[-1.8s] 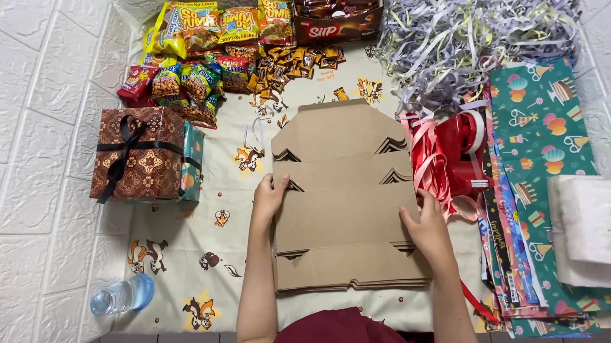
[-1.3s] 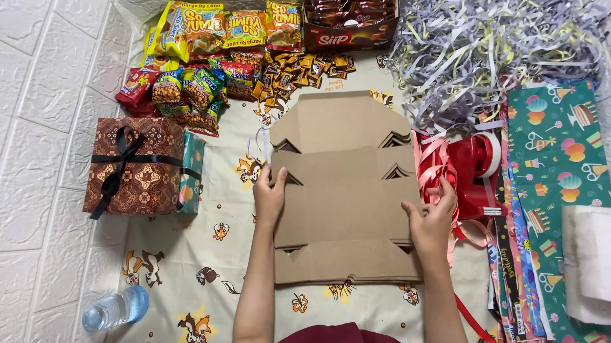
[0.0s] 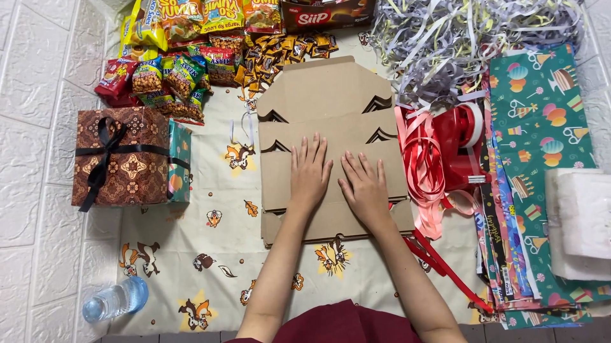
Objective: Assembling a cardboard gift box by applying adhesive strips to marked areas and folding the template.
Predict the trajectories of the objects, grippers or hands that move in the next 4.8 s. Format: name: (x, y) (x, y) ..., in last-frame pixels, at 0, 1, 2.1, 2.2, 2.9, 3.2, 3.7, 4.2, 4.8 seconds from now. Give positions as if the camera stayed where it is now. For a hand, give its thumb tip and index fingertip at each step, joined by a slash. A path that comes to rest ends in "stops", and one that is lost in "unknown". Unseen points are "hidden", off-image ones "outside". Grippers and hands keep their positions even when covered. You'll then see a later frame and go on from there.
right hand: (338, 180)/(341, 157) (399, 220)/(415, 208) (362, 247)/(366, 223) (362, 247)/(366, 224) (370, 229)/(369, 211) (380, 242)/(369, 215) (372, 251)/(369, 237) (335, 185)/(337, 164) (327, 190)/(331, 166)

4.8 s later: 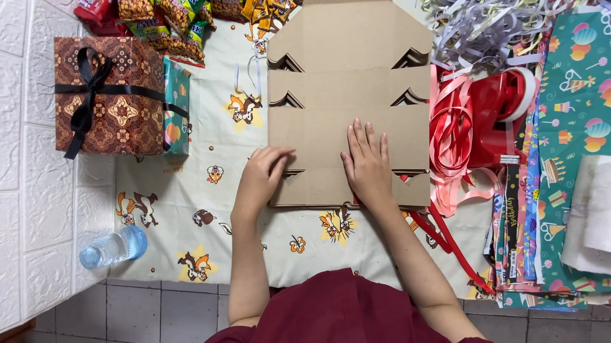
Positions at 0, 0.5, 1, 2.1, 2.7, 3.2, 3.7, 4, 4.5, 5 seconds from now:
left hand: (285, 158)/(296, 151) (299, 193)/(302, 179) (320, 191)/(307, 174) (327, 122)/(317, 95) (327, 120)/(317, 93) unknown
right hand: (341, 153)/(348, 126) (342, 155)/(349, 128) (342, 155)/(348, 128) (324, 181)/(320, 171) (323, 202)/(320, 183) (325, 213)/(329, 186) (319, 208)/(301, 192) (337, 204)/(310, 188) (325, 200)/(305, 180) (318, 199)/(308, 179)

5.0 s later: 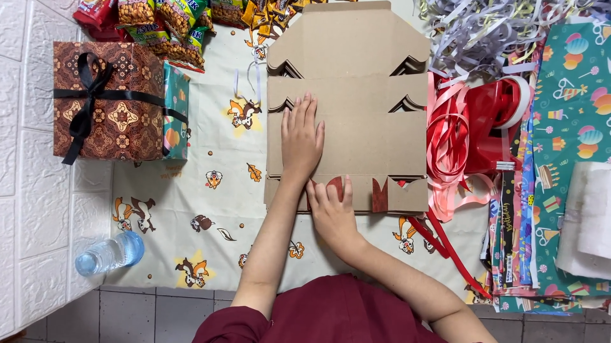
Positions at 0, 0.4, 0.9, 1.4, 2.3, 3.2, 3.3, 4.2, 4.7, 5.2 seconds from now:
left hand: (323, 123)/(315, 100) (325, 123)/(316, 100) (325, 124)/(317, 100) (330, 128)/(336, 104) (338, 130)/(347, 104) (364, 133)/(355, 102) unknown
right hand: (320, 204)/(310, 184) (320, 213)/(309, 192) (349, 236)/(324, 240) (412, 174)/(424, 147) (348, 182)/(366, 151) (416, 182)/(396, 160) (411, 188)/(389, 162) (403, 181)/(388, 155) (401, 176)/(385, 156) (403, 173)/(387, 142)

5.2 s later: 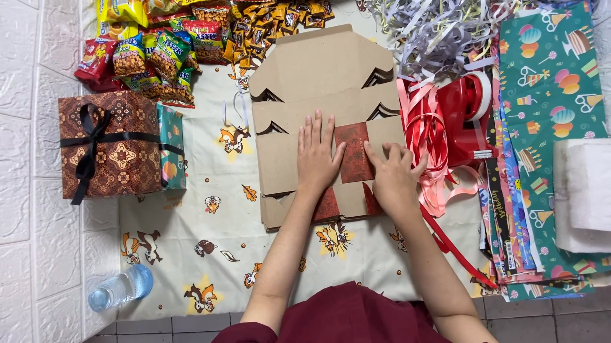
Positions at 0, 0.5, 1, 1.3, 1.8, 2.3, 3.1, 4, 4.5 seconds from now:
left hand: (346, 143)/(333, 118) (347, 142)/(334, 116) (346, 142)/(333, 115) (344, 144)/(351, 122) (342, 145)/(351, 127) (343, 144)/(350, 127) (343, 145)/(348, 127) (338, 147)/(346, 127) (276, 144)/(289, 125)
right hand: (385, 175)/(366, 148) (382, 177)/(365, 148) (374, 169)/(363, 147) (367, 175)/(364, 147) (347, 165)/(358, 138) (343, 160)/(357, 132) (350, 174)/(360, 152) (344, 158)/(338, 139) (331, 159)/(331, 136)

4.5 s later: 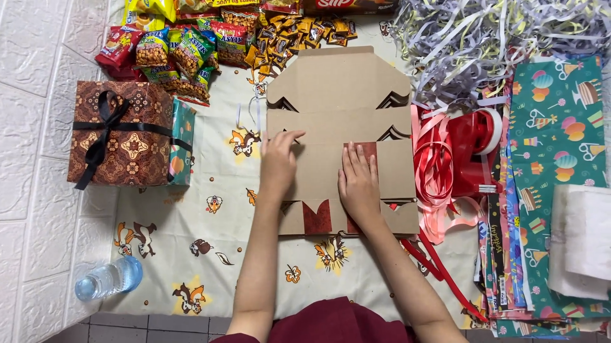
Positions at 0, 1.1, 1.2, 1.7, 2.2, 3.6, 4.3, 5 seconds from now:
left hand: (289, 149)/(305, 133) (288, 178)/(275, 149) (290, 179)/(275, 149) (295, 184)/(278, 162) (296, 180)/(268, 160) (287, 172)/(282, 159) (347, 192)/(337, 163) (341, 190)/(344, 165)
right hand: (341, 170)/(344, 148) (342, 170)/(344, 148) (342, 170)/(345, 148) (342, 170)/(345, 148) (343, 170)/(346, 147) (343, 168)/(345, 146) (347, 168)/(346, 147) (334, 180)/(317, 160)

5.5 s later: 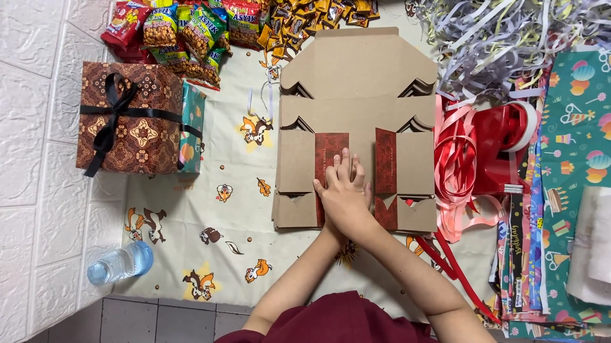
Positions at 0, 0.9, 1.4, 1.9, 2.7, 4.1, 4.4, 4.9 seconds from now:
stack of brown cardboard box templates: (357, 130) (356, 133) (358, 133) (359, 141) (359, 143) (358, 141) (357, 139) (355, 137)
left hand: (373, 186)/(360, 164) (364, 197)/(362, 177) (375, 200)/(364, 173) (370, 192)/(356, 167) (388, 167)/(387, 143) (369, 166)/(367, 128) (373, 166)/(375, 132) (376, 164)/(375, 133)
right hand: (333, 181)/(315, 165) (333, 169)/(317, 161) (337, 163)/(318, 144) (418, 185)/(394, 165) (418, 147)/(442, 122) (373, 141)/(380, 115) (394, 149)/(385, 122) (389, 158)/(392, 122)

